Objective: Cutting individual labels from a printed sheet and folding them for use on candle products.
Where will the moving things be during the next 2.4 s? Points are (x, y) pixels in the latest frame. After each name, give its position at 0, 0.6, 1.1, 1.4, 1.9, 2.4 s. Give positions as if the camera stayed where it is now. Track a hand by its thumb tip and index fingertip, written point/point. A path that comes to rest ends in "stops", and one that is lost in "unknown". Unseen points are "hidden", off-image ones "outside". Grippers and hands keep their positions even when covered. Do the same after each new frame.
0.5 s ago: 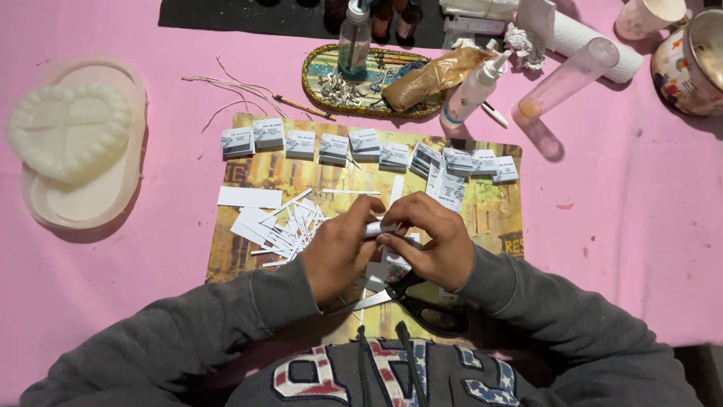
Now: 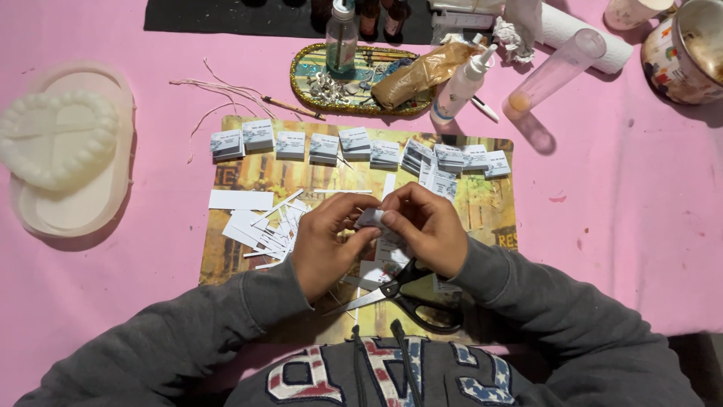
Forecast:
left hand: (376, 231)/(376, 204) (365, 220)/(368, 208) stops
right hand: (386, 217)/(385, 211) (383, 214)/(377, 185) (387, 211)/(386, 187) stops

